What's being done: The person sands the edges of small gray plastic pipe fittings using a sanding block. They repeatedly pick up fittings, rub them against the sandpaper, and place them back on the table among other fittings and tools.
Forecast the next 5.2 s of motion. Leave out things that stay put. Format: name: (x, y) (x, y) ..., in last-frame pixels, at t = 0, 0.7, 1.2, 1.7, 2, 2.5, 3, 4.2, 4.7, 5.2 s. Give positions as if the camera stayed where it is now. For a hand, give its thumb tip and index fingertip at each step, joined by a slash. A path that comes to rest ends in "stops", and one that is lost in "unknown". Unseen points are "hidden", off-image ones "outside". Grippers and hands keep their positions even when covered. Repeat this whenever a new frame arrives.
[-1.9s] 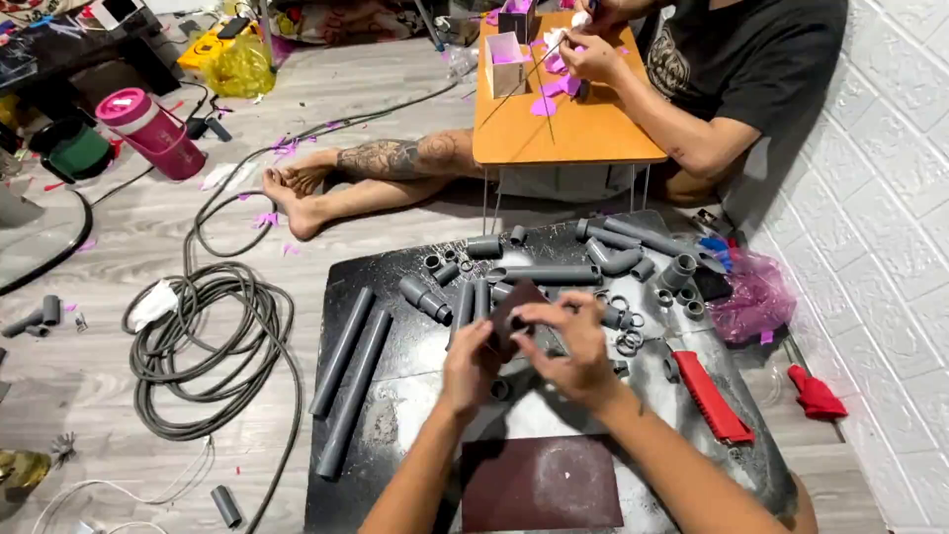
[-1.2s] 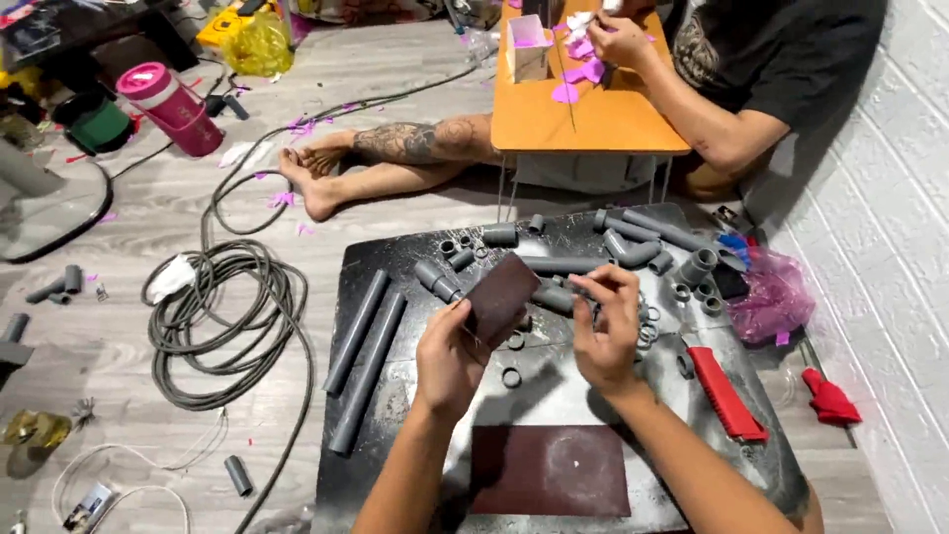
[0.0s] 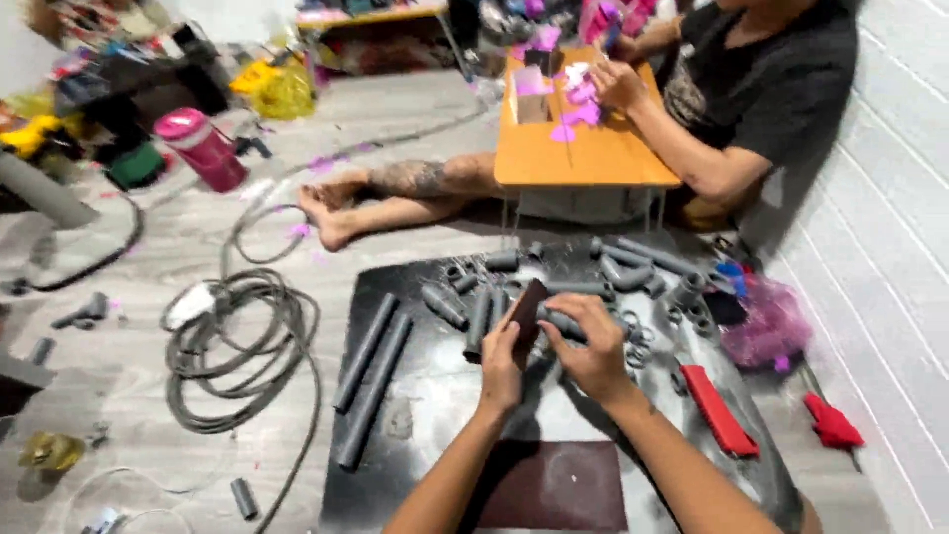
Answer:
maroon sanding block: (523, 314) (509, 317) (503, 315) (513, 319) (519, 318) (539, 327) (545, 330) (539, 327) (536, 328) (529, 327)
small gray plastic pipe ring: (543, 316) (533, 350) (533, 376) (555, 326) (557, 330) (554, 328) (550, 326) (540, 331) stops
left hand: (520, 320)/(534, 295) (494, 328)/(498, 295) (487, 327)/(488, 293) (494, 330)/(495, 293) (503, 334)/(506, 295) (532, 350)/(538, 305) (538, 359)/(542, 315) (527, 346)/(546, 315) (522, 343)/(545, 327) (505, 344)/(527, 337)
right hand: (540, 320)/(547, 304) (538, 365)/(549, 323) (546, 401)/(545, 346) (566, 319)/(566, 327) (572, 327)/(561, 322) (549, 334)/(553, 315) (550, 332)/(551, 322) (544, 353)/(536, 338) stops

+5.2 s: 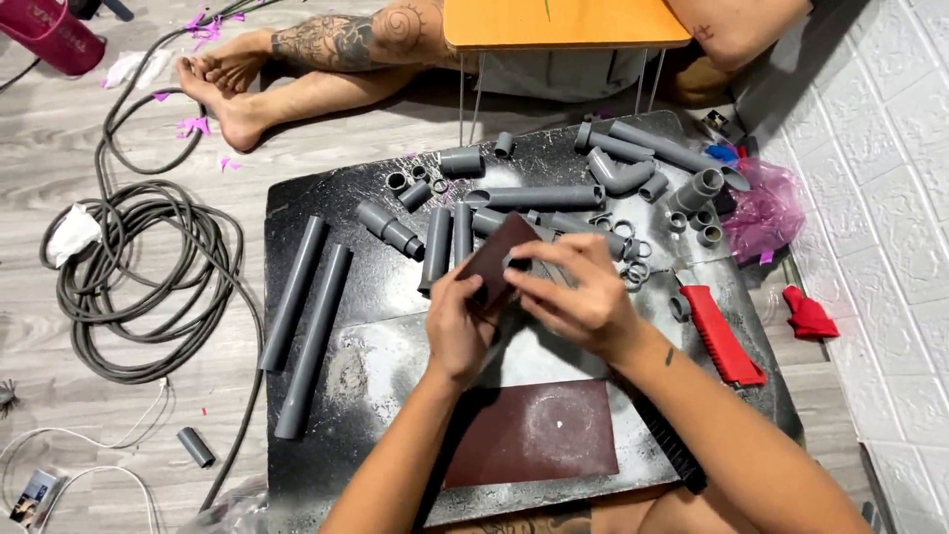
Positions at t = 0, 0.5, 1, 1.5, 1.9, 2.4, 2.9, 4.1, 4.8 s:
small gray plastic pipe ring: (516, 266) (518, 256) (538, 248) (527, 260) (511, 264) (513, 266) (510, 269) (507, 273) (516, 258)
left hand: (468, 283)/(496, 271) (464, 280)/(491, 275) (487, 268)/(501, 220) (493, 271)/(507, 219) (501, 264)/(509, 220) (507, 260)/(518, 242) (504, 261)/(513, 233) (507, 267)/(491, 217) (511, 266)/(508, 219)
right hand: (519, 291)/(510, 278) (519, 269)/(516, 253) (539, 251)/(532, 227) (523, 264)/(519, 243) (513, 269)/(507, 251) (511, 281)/(508, 250) (505, 281)/(504, 255) (513, 276)/(504, 267) (519, 266)/(515, 249)

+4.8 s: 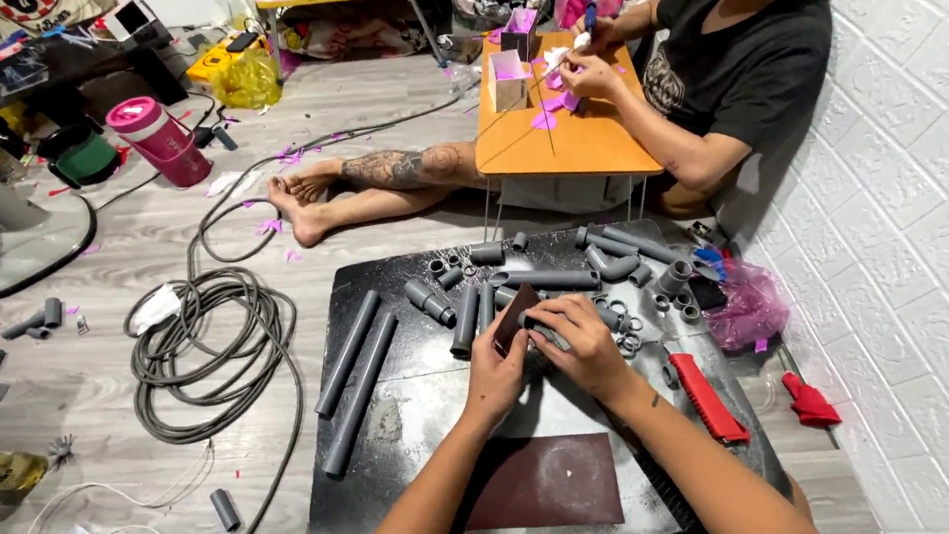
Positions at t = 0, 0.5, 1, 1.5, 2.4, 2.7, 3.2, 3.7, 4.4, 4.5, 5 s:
left hand: (525, 326)/(523, 292) (523, 325)/(523, 293) (523, 326)/(526, 297) (523, 327)/(524, 298) (520, 326)/(523, 295) (523, 325)/(524, 293) (519, 327)/(524, 295) (510, 331)/(526, 298) (504, 331)/(526, 300) (501, 341)/(520, 318) (509, 339)/(524, 316)

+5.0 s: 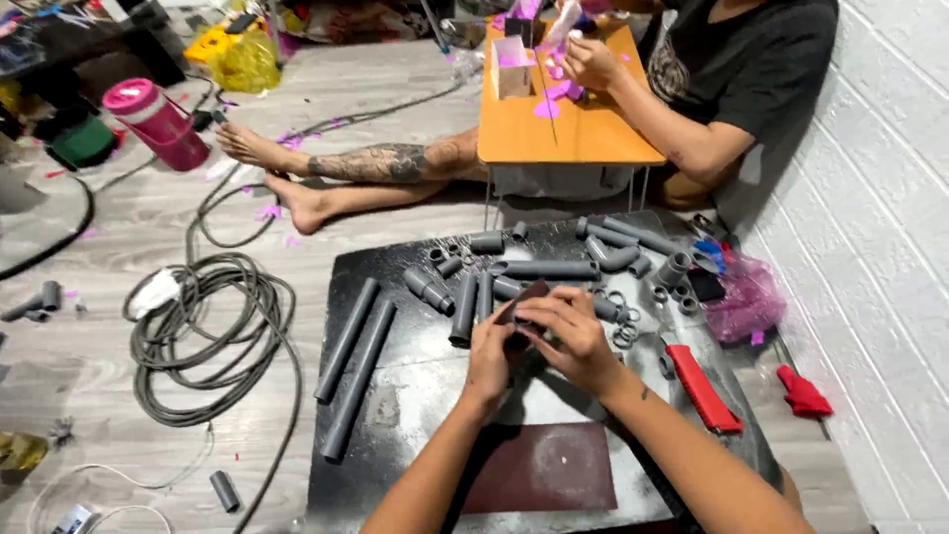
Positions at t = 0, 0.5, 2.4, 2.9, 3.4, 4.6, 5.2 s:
maroon sanding block: (520, 307) (516, 308) (517, 309) (505, 323) (513, 321) (517, 299) (520, 302)
small gray plastic pipe ring: (523, 325) (529, 310) (548, 305) (536, 314) (538, 311) (526, 302) (524, 304)
left hand: (508, 326)/(523, 303) (517, 318)/(527, 291) (337, 260)/(301, 205) unknown
right hand: (520, 324)/(516, 314) (527, 318)/(527, 305) (535, 317)/(542, 296) (525, 322)/(530, 305) (529, 320)/(532, 302) (531, 315)/(523, 310) (533, 314)/(520, 310)

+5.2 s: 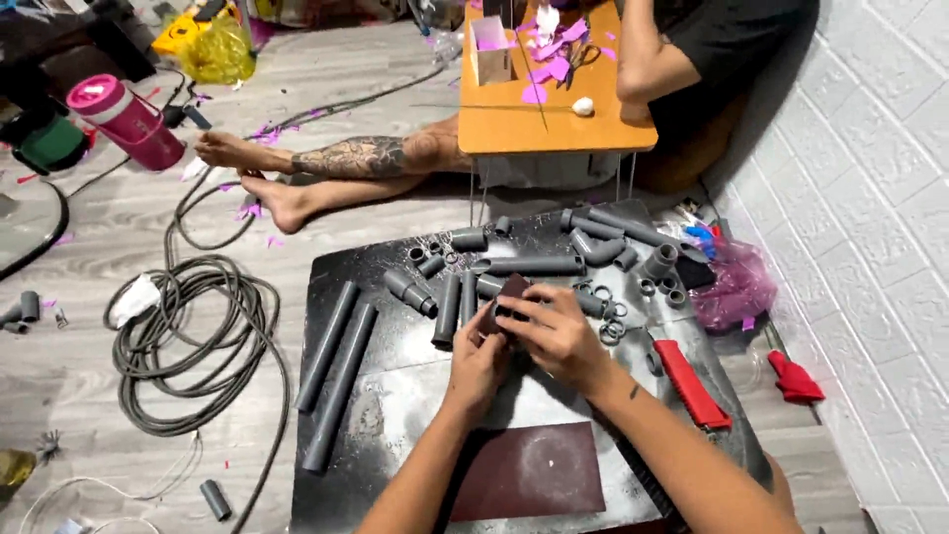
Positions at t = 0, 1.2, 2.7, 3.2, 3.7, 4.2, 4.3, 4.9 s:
maroon sanding block: (503, 306) (500, 302) (375, 355) (312, 457) (356, 463) (475, 293) (490, 294) (482, 299)
small gray plastic pipe ring: (506, 310) (504, 311) (536, 305) (527, 305) (527, 305) (531, 295) (528, 296) (517, 300)
left hand: (505, 333)/(500, 290) (503, 335)/(502, 295) (391, 403)/(343, 321) outside/(263, 417) (361, 471)/(282, 431) (481, 306)/(459, 259) (494, 319)/(473, 274) (490, 323)/(474, 273)
right hand: (515, 320)/(501, 317) (515, 320)/(499, 319) (534, 300)/(524, 289) (525, 302)/(520, 289) (525, 305)/(520, 290) (523, 302)/(529, 283) (518, 305)/(525, 285) (516, 312)/(519, 294)

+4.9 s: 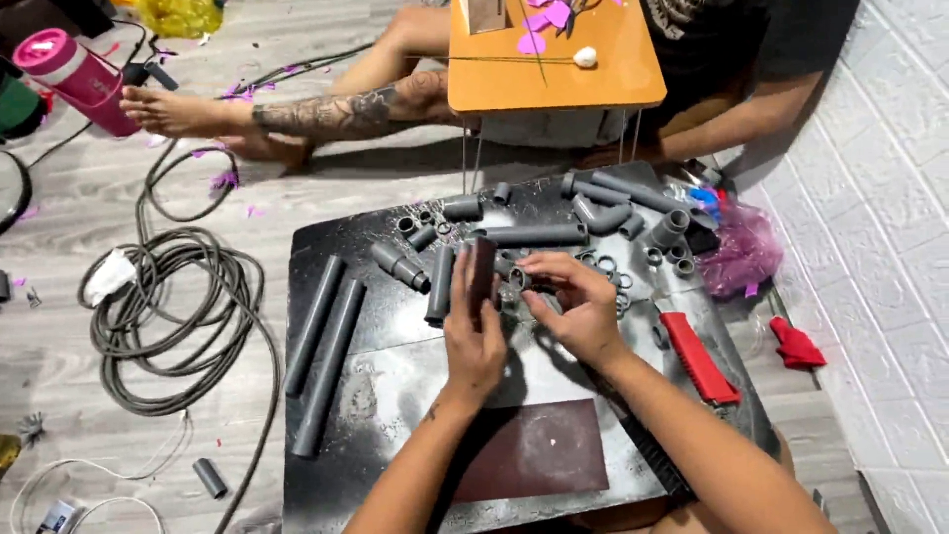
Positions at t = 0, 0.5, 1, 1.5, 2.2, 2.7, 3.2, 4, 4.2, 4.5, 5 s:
maroon sanding block: (480, 277) (473, 265) (457, 265) (486, 267) (491, 275) (503, 276) stops
small gray plastic pipe ring: (519, 277) (506, 297) (509, 294) (504, 302) (515, 283) (512, 281) (510, 279) (517, 277) (514, 285) (516, 276) (509, 288)
left hand: (489, 303)/(471, 249) (500, 289)/(498, 284) (466, 274)/(476, 273) (492, 285)/(499, 291) (494, 298)/(473, 245) (503, 302)/(500, 258) (503, 308)/(499, 258) (503, 309)/(504, 263) stops
right hand: (517, 291)/(521, 271) (502, 303)/(507, 290) (506, 305)/(512, 283) (511, 312)/(513, 289) (511, 290)/(517, 274) (513, 287)/(507, 281) (513, 287)/(507, 280) (519, 286)/(512, 278) (518, 292)/(512, 285) (516, 284)/(511, 277) (511, 293)/(506, 285)

